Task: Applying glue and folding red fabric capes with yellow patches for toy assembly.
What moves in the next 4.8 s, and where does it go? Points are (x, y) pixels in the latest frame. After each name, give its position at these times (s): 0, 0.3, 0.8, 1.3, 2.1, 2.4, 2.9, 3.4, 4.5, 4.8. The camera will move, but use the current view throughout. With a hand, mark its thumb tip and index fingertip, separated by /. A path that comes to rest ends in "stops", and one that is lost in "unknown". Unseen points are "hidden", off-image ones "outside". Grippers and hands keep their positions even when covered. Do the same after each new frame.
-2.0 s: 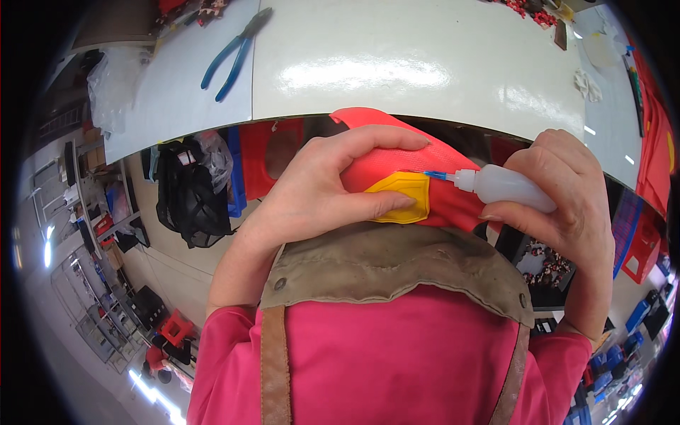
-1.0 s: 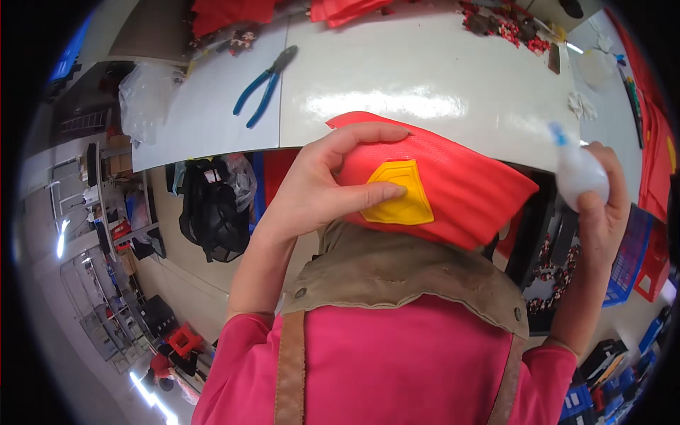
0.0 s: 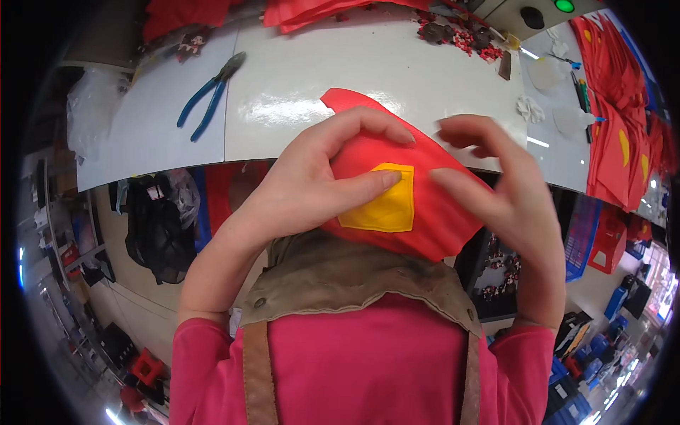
red toy cape with yellow patch: (404, 181) (401, 181) (402, 183) (408, 185) (414, 181) (417, 185) (420, 196) (427, 201) (400, 174) (398, 177)
glue bottle with yellow label and blue tip: (546, 73) (546, 73) (546, 73) (546, 73) (546, 73) (546, 73) (546, 73) (546, 73) (555, 75) (578, 152)
left hand: (392, 180)/(402, 141) (397, 188)/(404, 151) (393, 191)/(402, 152) (400, 191)/(407, 158) (407, 189)/(419, 157) (407, 193)/(418, 155) (410, 211)/(423, 171) (404, 209)/(413, 174) (366, 185)/(369, 146) (373, 189)/(376, 150)
right hand: (451, 174)/(459, 132) (422, 185)/(426, 160) (422, 190)/(429, 168) (423, 190)/(427, 172) (429, 188)/(432, 169) (432, 190)/(435, 168) (434, 212)/(437, 185) (457, 201)/(458, 174) (542, 76)/(553, 74) (559, 153)/(570, 130)

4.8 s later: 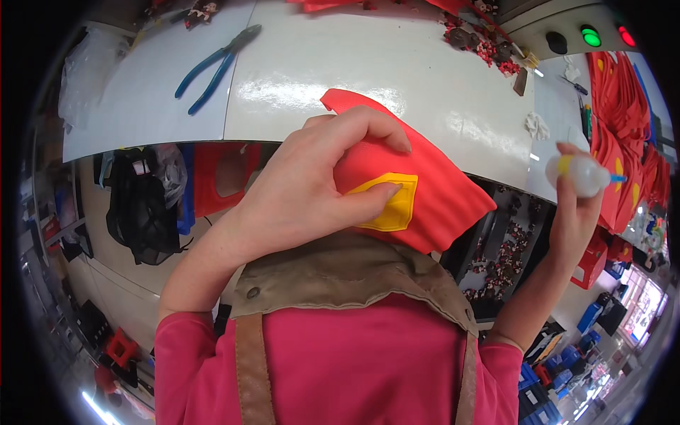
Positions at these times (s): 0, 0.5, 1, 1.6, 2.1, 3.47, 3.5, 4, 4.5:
red toy cape with yellow patch: (409, 178) (411, 184) (408, 189) (406, 189) (405, 193) (420, 191) (420, 191) (415, 195) (413, 195)
glue bottle with yellow label and blue tip: (579, 174) (524, 220) (494, 217) (492, 214) (492, 216) (564, 112) stops
left hand: (381, 187)/(390, 148) (381, 196)/(395, 159) (384, 203)/(402, 165) (388, 204)/(405, 167) (388, 207)/(405, 171) (385, 199)/(399, 162) (386, 200)/(400, 163) (395, 209)/(410, 172) (395, 209)/(413, 174)
right hand: (560, 172)/(572, 151) (485, 244)/(516, 198) (469, 243)/(491, 197) (469, 236)/(492, 194) (472, 237)/(493, 197) (553, 144)/(575, 133) (533, 158)/(553, 138) (430, 212)/(433, 188) (432, 209)/(433, 194)

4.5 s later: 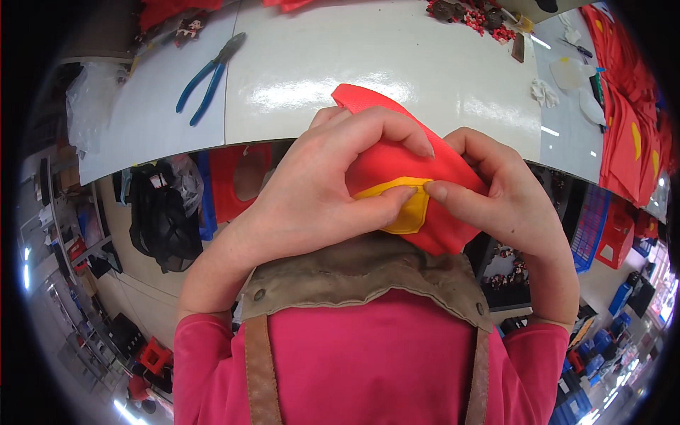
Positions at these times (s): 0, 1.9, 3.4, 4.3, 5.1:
red toy cape with yellow patch: (412, 175) (412, 175) (419, 180) (419, 183) (404, 187)
plain white glue bottle with blue tip: (592, 108) (592, 108) (591, 79) stops
left hand: (394, 192)/(407, 153) (395, 190)/(408, 151) (386, 189)/(391, 148) (381, 189)/(384, 147) (355, 188)/(359, 143)
right hand: (434, 189)/(435, 173) (432, 186)/(434, 168) (609, 91)/(603, 70) (601, 147)/(606, 136) (605, 144)/(609, 137)

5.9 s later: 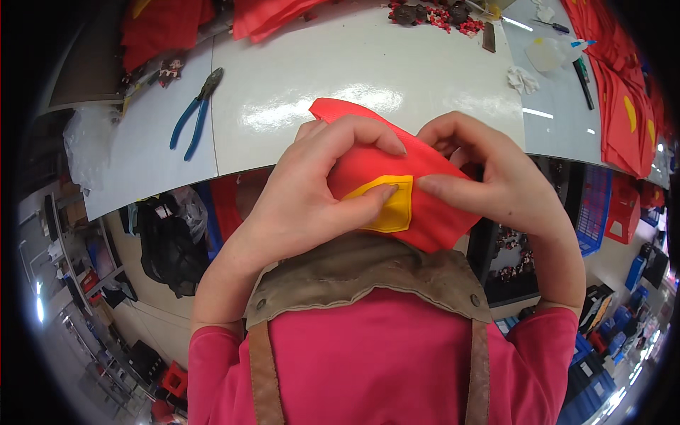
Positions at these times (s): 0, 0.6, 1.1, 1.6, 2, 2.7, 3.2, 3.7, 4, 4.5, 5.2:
red toy cape with yellow patch: (398, 178) (404, 178) (397, 178) (393, 178) (392, 179) (400, 137) (341, 124) (340, 133) (325, 142) (224, 145) (208, 146)
left hand: (376, 189)/(379, 151) (380, 189)/(385, 151) (374, 188)/(374, 148) (371, 188)/(373, 149) (372, 191)/(375, 150) (315, 158)/(243, 73) (283, 115)/(267, 67) (281, 103)/(301, 71) (279, 101)/(315, 79) (282, 118)/(315, 120) (284, 119)/(330, 115)
right hand: (433, 179)/(426, 140) (426, 190)/(414, 167) (424, 181)/(408, 168) (418, 182)/(409, 169) (414, 188)/(409, 170) (447, 143)/(439, 119) (409, 108)/(382, 63) (417, 111)/(375, 70) (418, 114)/(360, 65) (357, 141)/(325, 59) (370, 127)/(338, 63)

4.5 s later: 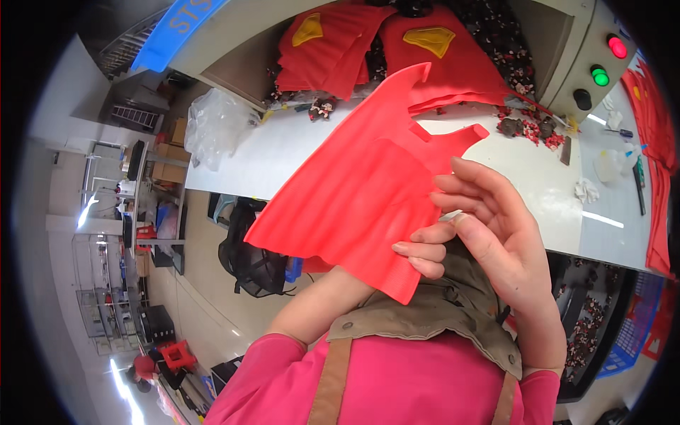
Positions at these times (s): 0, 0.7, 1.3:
red toy cape with yellow patch: (356, 191) (353, 188) (338, 193)
left hand: (404, 188)/(428, 198) (411, 191)/(445, 199) (400, 187)/(449, 179)
right hand: (462, 221)/(454, 163) (470, 215)/(460, 166) (489, 211)/(478, 172)

